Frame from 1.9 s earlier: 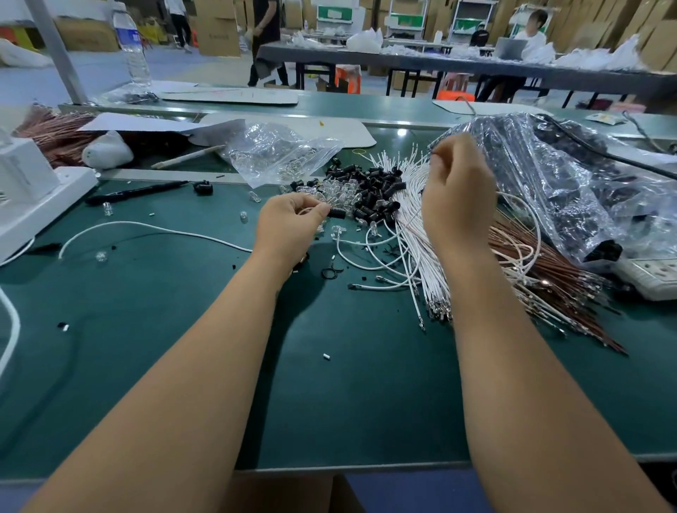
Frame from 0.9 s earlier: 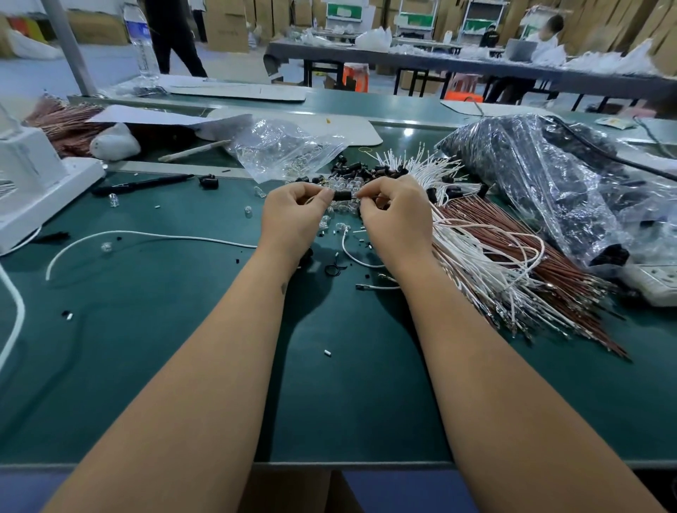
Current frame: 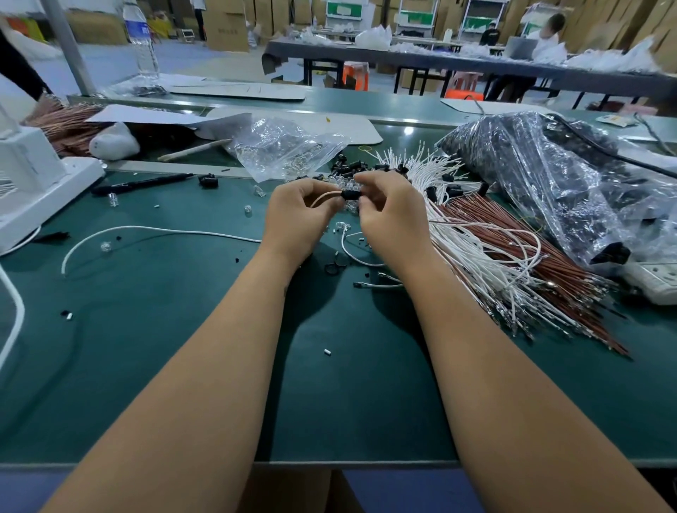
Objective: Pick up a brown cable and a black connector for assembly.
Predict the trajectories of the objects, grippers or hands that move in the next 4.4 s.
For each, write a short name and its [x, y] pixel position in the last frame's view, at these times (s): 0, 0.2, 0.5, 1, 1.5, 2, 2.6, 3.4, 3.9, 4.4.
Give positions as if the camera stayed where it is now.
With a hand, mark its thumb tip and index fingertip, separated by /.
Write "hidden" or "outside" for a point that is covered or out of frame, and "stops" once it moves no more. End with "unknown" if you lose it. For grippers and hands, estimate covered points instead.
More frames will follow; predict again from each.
black connector: [351, 195] [351, 195] [327, 187] [351, 193] [347, 195] [348, 196] [343, 198] [346, 196] [347, 203] [355, 197]
white cable: [180, 232] [179, 230] [169, 233] [178, 230] [186, 222] [196, 227] [193, 232] [199, 230] [204, 235] [207, 236]
brown cable: [326, 195] [325, 193] [303, 186] [326, 192] [285, 210] [242, 228] [239, 232] [242, 241] [240, 246] [243, 248]
left hand: [344, 200]/[342, 191] [339, 194]/[334, 193] [313, 188]/[313, 190] [309, 195]/[310, 197] [322, 191]/[335, 173] [335, 198]/[336, 191] [331, 200]/[331, 196] [334, 202]/[335, 207] [342, 211]/[332, 217] [345, 207]/[347, 210]
right hand: [363, 196]/[355, 174] [353, 199]/[350, 187] [352, 193]/[356, 172] [357, 191]/[358, 187] [354, 195]/[350, 188] [352, 200]/[348, 187] [360, 191]/[357, 198] [366, 192]/[359, 194] [366, 194]/[358, 191] [368, 188]/[364, 191]

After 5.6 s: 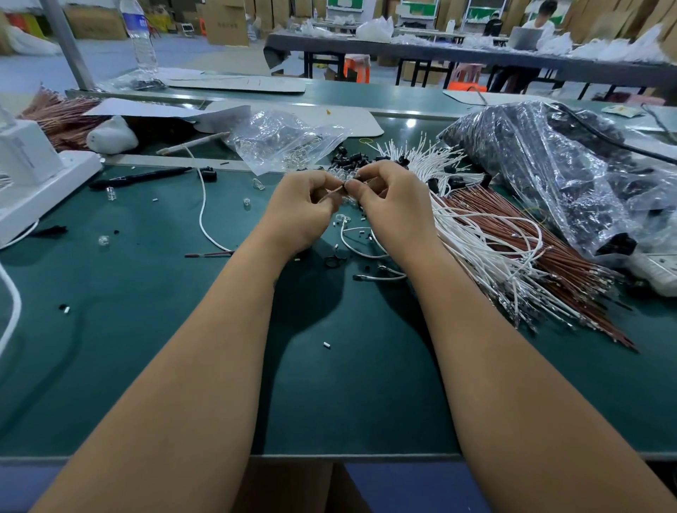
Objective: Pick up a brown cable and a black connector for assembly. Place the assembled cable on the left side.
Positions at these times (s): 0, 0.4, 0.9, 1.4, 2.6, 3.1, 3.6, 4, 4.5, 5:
black connector: [347, 189] [316, 183] [343, 191] [347, 192] [345, 199] [343, 201] [342, 185] [355, 174] [252, 117] [170, 169]
white cable: [206, 235] [180, 245] [187, 235] [189, 234] [191, 237] [191, 236] [190, 236] [196, 236] [129, 61] [114, 222]
brown cable: [217, 254] [210, 266] [215, 260] [215, 260] [208, 259] [208, 260] [210, 259] [224, 254] [151, 56] [119, 129]
left hand: [338, 195]/[348, 193] [306, 189]/[310, 193] [338, 201]/[337, 207] [341, 201]/[341, 213] [338, 206]/[340, 213] [338, 206]/[340, 211] [337, 193]/[340, 203] [335, 178]/[349, 180] [114, 75]/[134, 94] [145, 184]/[133, 137]
right hand: [350, 177]/[355, 173] [340, 220]/[331, 219] [381, 168]/[379, 173] [369, 178]/[363, 179] [358, 193]/[359, 198] [353, 195]/[357, 201] [348, 190]/[349, 178] [366, 171]/[373, 174] [361, 176]/[355, 161] [376, 172]/[363, 165]

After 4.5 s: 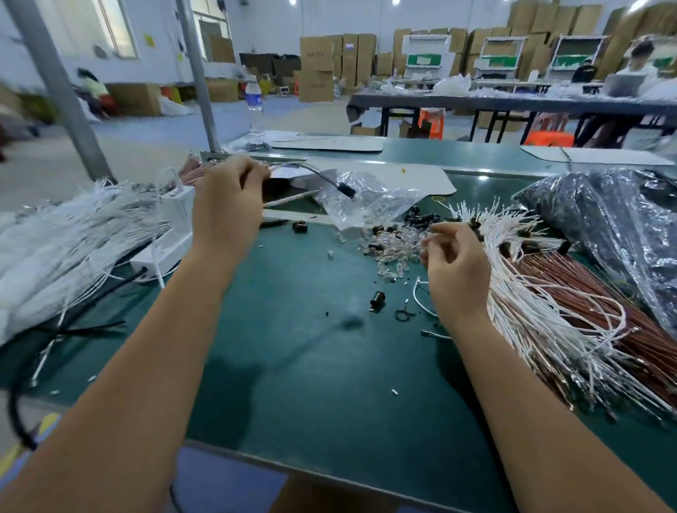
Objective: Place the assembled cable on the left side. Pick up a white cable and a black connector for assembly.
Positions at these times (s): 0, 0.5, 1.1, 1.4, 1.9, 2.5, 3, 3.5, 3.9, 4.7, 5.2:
black connector: [346, 190] [275, 224] stops
white cable: [277, 166] [234, 266] stops
brown cable: [291, 162] [255, 211] [223, 255] stops
black connector: [378, 301] [378, 301] [378, 301] [378, 301] [378, 301] [378, 301] [378, 301] [372, 298] [399, 237] [407, 241] [413, 240]
white cable: hidden hidden hidden hidden [537, 299] [531, 295] [414, 246] [524, 303] [413, 239] [424, 251] [429, 248]
left hand: [260, 167]/[269, 178] [259, 235]/[256, 200] [367, 238]/[363, 221] [368, 241]/[376, 231] [410, 239]/[437, 200] [411, 229]/[418, 236] [402, 246]/[405, 253] [391, 302]/[370, 293] [395, 237]/[401, 226] [401, 236]/[411, 232] [409, 240]/[409, 238]
right hand: [433, 241]/[429, 229] [447, 239]/[436, 232] [485, 262]/[495, 263] [505, 268]/[501, 270] [443, 240]/[437, 241] [448, 236]/[439, 200] [428, 244]/[422, 245] [427, 245]/[423, 249] [419, 241]/[414, 239] [423, 250]/[416, 250] [429, 245]/[427, 250]

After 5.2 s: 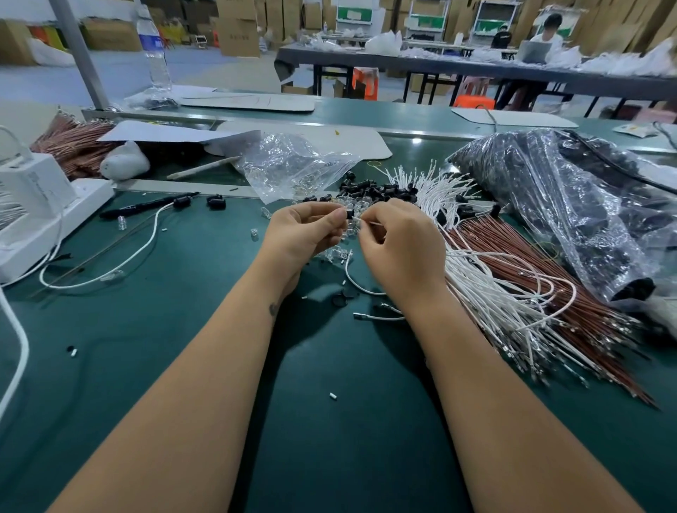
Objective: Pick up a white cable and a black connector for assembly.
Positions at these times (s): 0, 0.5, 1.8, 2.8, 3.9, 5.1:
black connector: [348, 215] [351, 212] [350, 220] [352, 222] [357, 225] [370, 227]
white cable: [367, 222] [367, 211] [362, 221] hidden [367, 229] [239, 281]
left hand: [344, 214]/[344, 212] [347, 218]/[349, 209] [349, 229]/[348, 212] [352, 230]/[350, 218] [345, 224]/[352, 220] [293, 213]/[306, 203]
right hand: [366, 219]/[365, 225] [370, 208]/[369, 208] [366, 215]/[364, 229] [372, 218]/[364, 222] [362, 230]/[356, 219] [368, 224]/[375, 226]

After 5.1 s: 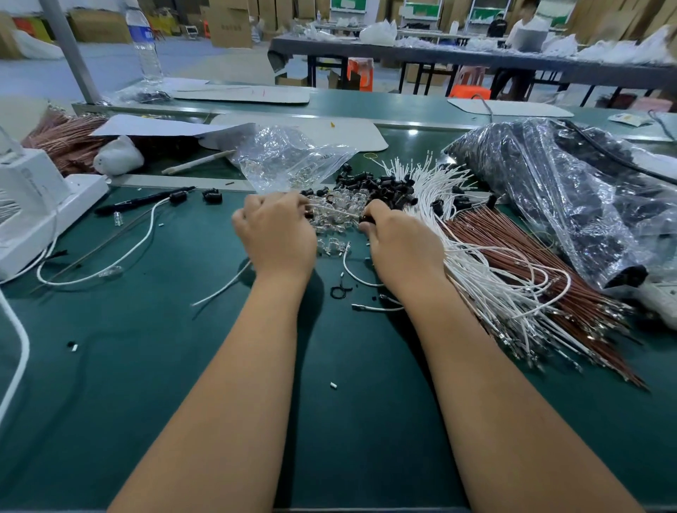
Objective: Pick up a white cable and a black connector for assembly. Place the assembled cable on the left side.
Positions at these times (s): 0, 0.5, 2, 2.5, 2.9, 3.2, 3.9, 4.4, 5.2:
black connector: [367, 219] [343, 211] [343, 206] [346, 203] [347, 201] [347, 202] [355, 207] stops
white cable: [238, 275] [256, 281] [235, 260] [236, 261] [236, 259] [236, 259] [237, 268] [232, 272] [236, 278]
left hand: [290, 207]/[303, 196] [336, 222]/[355, 201] [332, 203]/[336, 207] [334, 202]/[339, 203] [333, 201]/[338, 200] [335, 201]/[338, 201] [340, 207]/[345, 211] [351, 207]/[350, 209] [351, 207]/[357, 204]
right hand: [365, 216]/[373, 218] [356, 212]/[351, 199] [365, 209]/[365, 202] [369, 200]/[367, 197] [373, 197]/[370, 201] [377, 196]/[372, 195] [377, 197]/[373, 202] [373, 199]/[369, 202] [370, 199]/[364, 200]

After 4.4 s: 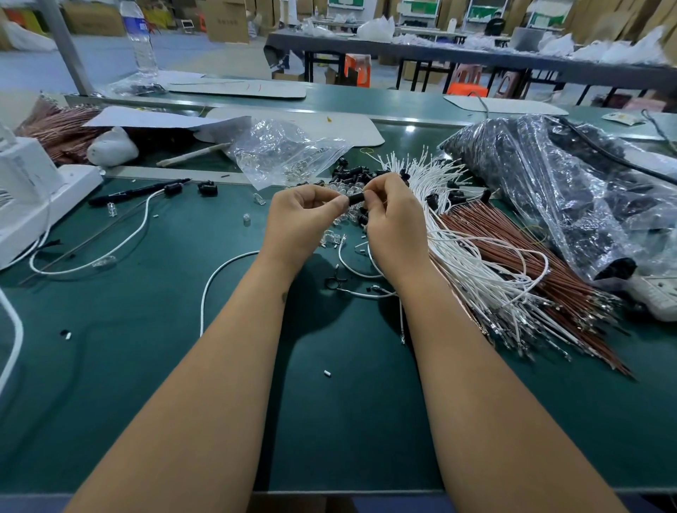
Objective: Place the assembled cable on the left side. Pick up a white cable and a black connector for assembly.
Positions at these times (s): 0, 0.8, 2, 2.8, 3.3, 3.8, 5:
black connector: [357, 198] [355, 197] [363, 219] [343, 204] [347, 208] [353, 208] [353, 200]
white cable: [227, 262] [231, 268] [227, 264] [216, 269] [216, 271] [220, 274] [227, 276]
brown cable: hidden hidden [470, 202] [367, 205] [368, 206] [371, 209] [323, 197]
left hand: [346, 199]/[345, 201] [346, 198]/[353, 195] [353, 215]/[353, 219] [331, 201]/[333, 203] [336, 204]/[337, 205] [340, 203]/[341, 204] [343, 203]/[344, 196]
right hand: [368, 191]/[364, 194] [365, 190]/[359, 191] [489, 208]/[480, 207] [383, 206]/[369, 204] [380, 205]/[368, 203] [386, 211]/[366, 204] [363, 204]/[355, 189]

